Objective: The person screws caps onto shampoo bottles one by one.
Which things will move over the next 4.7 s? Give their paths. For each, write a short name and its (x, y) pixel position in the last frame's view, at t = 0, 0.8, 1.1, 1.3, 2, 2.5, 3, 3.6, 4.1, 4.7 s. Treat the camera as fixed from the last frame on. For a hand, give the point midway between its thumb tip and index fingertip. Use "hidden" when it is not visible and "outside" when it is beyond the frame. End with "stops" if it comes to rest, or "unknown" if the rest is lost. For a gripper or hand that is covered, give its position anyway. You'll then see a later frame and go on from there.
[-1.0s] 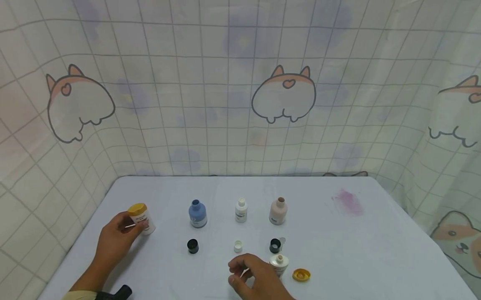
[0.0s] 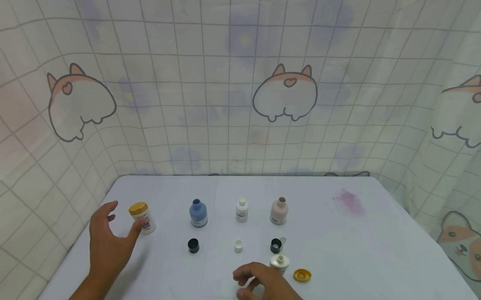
left hand: (136, 209) (201, 244) (217, 250) (222, 252) (230, 252) (236, 256) (242, 256) (250, 258) (255, 260) (263, 263)
right hand: (235, 278) (244, 296) (247, 294) (248, 293) (253, 292) (262, 294) (270, 288) (278, 285) (286, 277) (291, 268)

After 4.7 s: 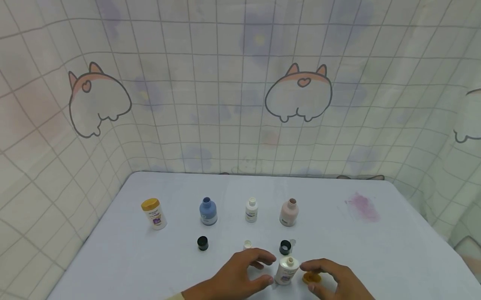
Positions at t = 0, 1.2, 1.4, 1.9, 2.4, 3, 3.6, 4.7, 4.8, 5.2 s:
gold oval cap: (312, 278) (312, 278) (312, 279) (311, 278) (310, 271) (311, 268) (310, 264) (310, 261) stops
left hand: (272, 264) (282, 264) (283, 263) (284, 264) stops
right hand: (300, 271) (306, 272) (306, 272) (304, 273) (303, 268) (304, 264) (303, 258) (304, 257) (302, 256) (302, 253)

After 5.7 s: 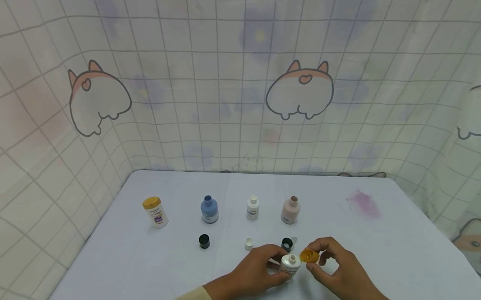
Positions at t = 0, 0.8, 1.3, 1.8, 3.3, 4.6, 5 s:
gold oval cap: (309, 256) (305, 254) (299, 255) (296, 255) (295, 255) stops
right hand: (306, 253) (301, 248) (299, 252) (295, 253) (293, 254) stops

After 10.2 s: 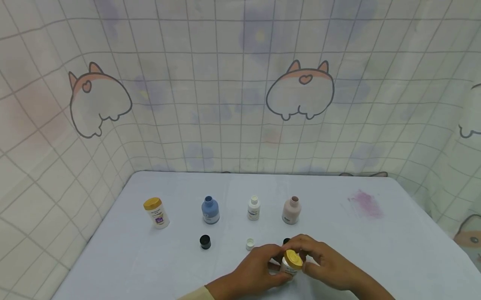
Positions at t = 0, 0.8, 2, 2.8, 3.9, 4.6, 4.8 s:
white oval shampoo bottle: (289, 268) (289, 269) (289, 270) (289, 270) (275, 261) (260, 250) (255, 246)
gold oval cap: (294, 258) (293, 259) (294, 259) (293, 259) (277, 250) (261, 240) (256, 236)
left hand: (289, 260) (290, 261) (289, 261) (290, 261) (275, 254) (262, 245) (257, 242)

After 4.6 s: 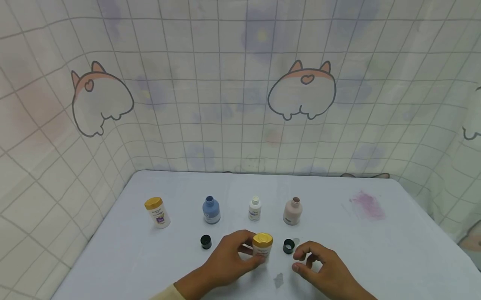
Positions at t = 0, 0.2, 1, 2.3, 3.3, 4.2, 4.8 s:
white oval shampoo bottle: (262, 250) (256, 246) (242, 240) (218, 228) (198, 225) (182, 224) (171, 223)
gold oval cap: (262, 240) (257, 236) (241, 229) (216, 217) (194, 213) (178, 213) (167, 214)
left hand: (263, 245) (258, 242) (244, 234) (221, 224) (201, 220) (186, 219) (176, 219)

